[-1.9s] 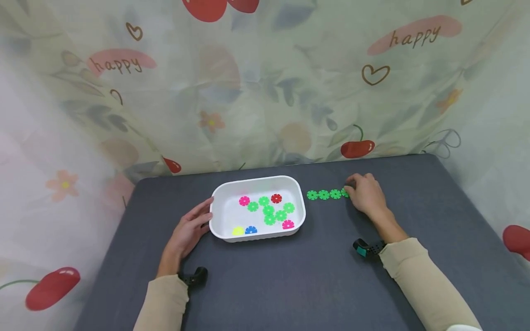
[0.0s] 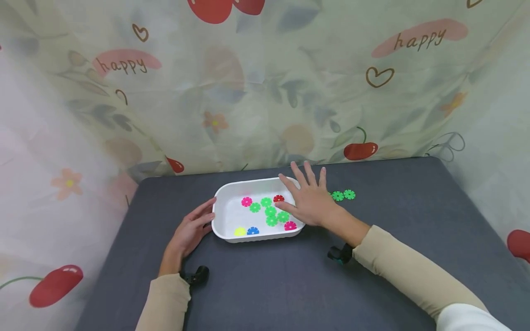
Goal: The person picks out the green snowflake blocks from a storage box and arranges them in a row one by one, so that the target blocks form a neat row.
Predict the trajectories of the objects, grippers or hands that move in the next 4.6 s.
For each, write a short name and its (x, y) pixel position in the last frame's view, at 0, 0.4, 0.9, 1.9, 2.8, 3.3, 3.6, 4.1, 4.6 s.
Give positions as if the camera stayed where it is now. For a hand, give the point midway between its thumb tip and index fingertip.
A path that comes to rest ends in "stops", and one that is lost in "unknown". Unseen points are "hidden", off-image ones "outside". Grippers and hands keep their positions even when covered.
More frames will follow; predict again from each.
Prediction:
green snowflake block: (254, 207) (254, 207) (254, 207) (254, 207) (254, 210) (249, 208) (243, 200) (249, 191) (270, 186)
right hand: (278, 189) (261, 193) (249, 200) (248, 200) (253, 207) (250, 207) (244, 199) (250, 187) (270, 182)

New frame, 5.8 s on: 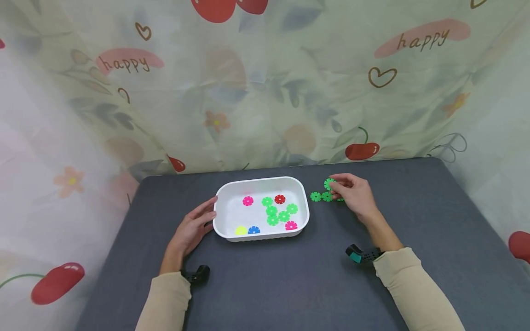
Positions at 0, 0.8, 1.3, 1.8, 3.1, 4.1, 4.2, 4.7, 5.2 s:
green snowflake block: (329, 184) (363, 189) (361, 193) (361, 194) hidden (362, 194) stops
right hand: (327, 180) (360, 185) (358, 188) (362, 183) (320, 173) (281, 189) (278, 191) (267, 197) (262, 202)

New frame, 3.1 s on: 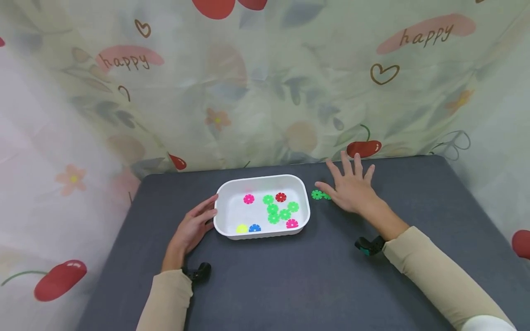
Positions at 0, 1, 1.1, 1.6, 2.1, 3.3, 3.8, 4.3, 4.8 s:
green snowflake block: (272, 209) (272, 209) (272, 209) (272, 209) (272, 209) (272, 209) (272, 210) (265, 199) (279, 187)
right hand: (321, 171) (282, 187) (278, 189) (268, 195) (263, 200) (269, 203) (270, 208) (265, 199) (279, 186)

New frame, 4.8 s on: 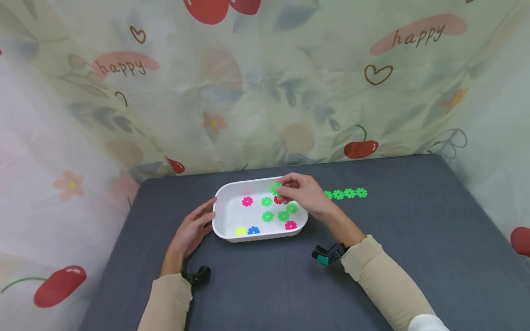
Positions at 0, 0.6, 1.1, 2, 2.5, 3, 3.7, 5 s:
green snowflake block: (276, 188) (305, 184) (333, 181) (371, 185) (373, 191) (372, 193) hidden (374, 192)
right hand: (276, 187) (304, 180) (329, 176) (367, 181) (369, 186) (371, 181) (354, 167) (293, 180)

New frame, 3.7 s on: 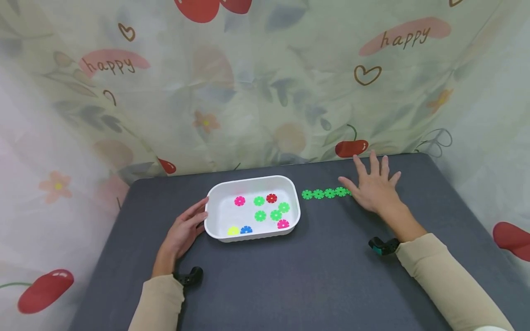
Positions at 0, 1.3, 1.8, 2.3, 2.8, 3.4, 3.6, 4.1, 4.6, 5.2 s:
green snowflake block: (260, 215) (260, 215) (260, 215) (260, 215) (260, 215) (260, 215) (260, 215) (260, 213) (254, 205) (265, 190)
right hand: (345, 166) (285, 179) (267, 191) (252, 197) (247, 202) (256, 210) (255, 211) (255, 212) (250, 203) (263, 188)

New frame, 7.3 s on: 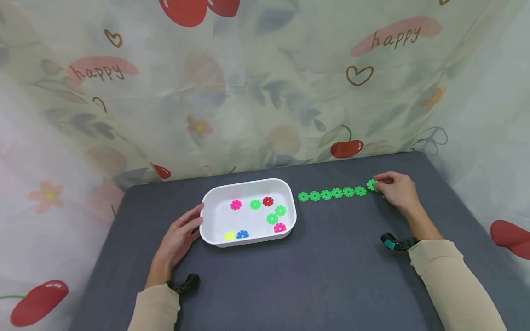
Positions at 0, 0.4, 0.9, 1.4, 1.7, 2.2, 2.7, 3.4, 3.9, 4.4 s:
right hand: (369, 180) (368, 184) (368, 173) (352, 161) (338, 161) (314, 165) (289, 171) (260, 190) (248, 206) (250, 202)

